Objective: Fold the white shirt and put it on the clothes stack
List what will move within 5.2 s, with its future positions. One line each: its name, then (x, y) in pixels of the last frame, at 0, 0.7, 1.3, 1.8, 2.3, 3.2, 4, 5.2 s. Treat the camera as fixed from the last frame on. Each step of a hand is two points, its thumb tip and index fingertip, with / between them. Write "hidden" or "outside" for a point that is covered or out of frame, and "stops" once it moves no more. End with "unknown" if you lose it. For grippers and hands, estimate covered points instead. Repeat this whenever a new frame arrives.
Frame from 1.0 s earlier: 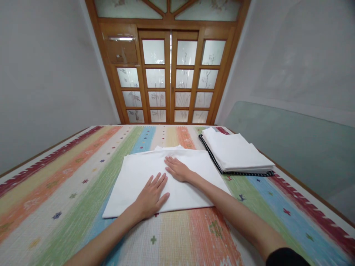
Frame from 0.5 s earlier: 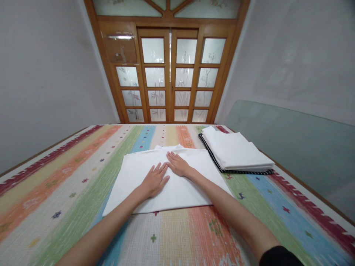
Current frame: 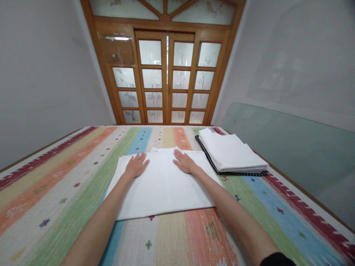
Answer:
white shirt: (161, 182) (161, 182) (161, 182) (161, 182) (161, 182) (163, 194) (162, 193) (159, 190)
left hand: (148, 161)/(145, 155) (152, 163)/(149, 156) (136, 161)/(134, 156) (139, 169)/(136, 161) (137, 169)/(133, 161) (170, 195)/(170, 178) (173, 218)/(176, 194) (173, 224)/(176, 193)
right hand: (173, 161)/(174, 153) (179, 161)/(181, 154) (190, 157)/(197, 151) (187, 174)/(190, 163) (189, 162)/(196, 155) (177, 197)/(171, 182) (179, 193)/(170, 184) (162, 162)/(163, 155)

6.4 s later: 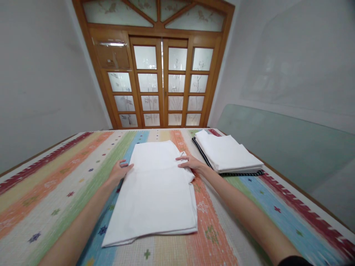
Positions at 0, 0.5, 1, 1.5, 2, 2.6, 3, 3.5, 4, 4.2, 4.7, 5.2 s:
white shirt: (156, 186) (156, 186) (162, 165) (161, 158) (162, 171) (163, 182) stops
left hand: (133, 165)/(126, 161) (138, 167)/(136, 162) (135, 149)/(135, 144) (135, 141)/(131, 141) (142, 153)/(136, 156) (154, 170)/(154, 164) (156, 174)/(156, 166) (168, 212)/(166, 205) (161, 205)/(163, 206) (158, 204)/(164, 204) (162, 206)/(164, 205) (162, 214)/(159, 216)
right hand: (178, 168)/(176, 161) (178, 167)/(177, 161) (189, 143)/(187, 134) (190, 138)/(192, 136) (188, 146)/(189, 146) (167, 205)/(161, 184) (177, 202)/(174, 199) (184, 202)/(185, 202) (182, 209)/(176, 198) (186, 209)/(175, 193) (185, 206)/(178, 199) (185, 218)/(185, 213)

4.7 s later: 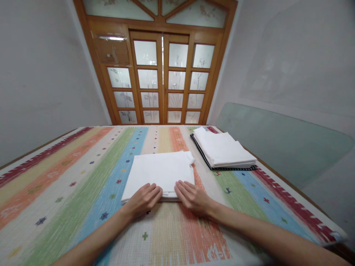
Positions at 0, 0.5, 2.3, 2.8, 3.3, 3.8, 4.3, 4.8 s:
white shirt: (160, 174) (162, 175) (169, 186) (169, 186) (170, 188) (174, 192) (177, 190) (198, 166)
left hand: (160, 195)/(161, 194) (159, 202)/(156, 203) (151, 194)/(143, 202) (148, 185)/(141, 190) (149, 183)/(145, 185) (155, 189)/(155, 186) (159, 191)/(157, 172) (180, 168)/(172, 149)
right hand: (181, 196)/(175, 189) (180, 206)/(180, 202) unknown

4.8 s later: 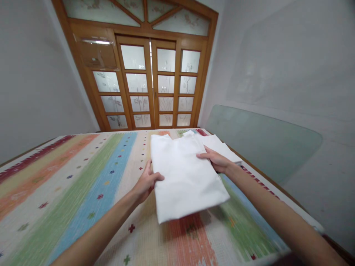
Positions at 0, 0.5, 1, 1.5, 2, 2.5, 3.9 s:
white shirt: (184, 174) (212, 143) (210, 145) stops
left hand: (164, 178)/(158, 157) (196, 146)/(190, 137) (199, 146)/(193, 140) (197, 148)/(191, 141) (197, 149)/(190, 142) (206, 159)/(202, 148) (206, 170)/(209, 163)
right hand: (197, 158)/(193, 146) (218, 134)/(215, 128) (213, 137)/(215, 134) (214, 140)/(216, 139) (218, 142)/(220, 138) (223, 150)/(226, 142) (212, 143)/(211, 142)

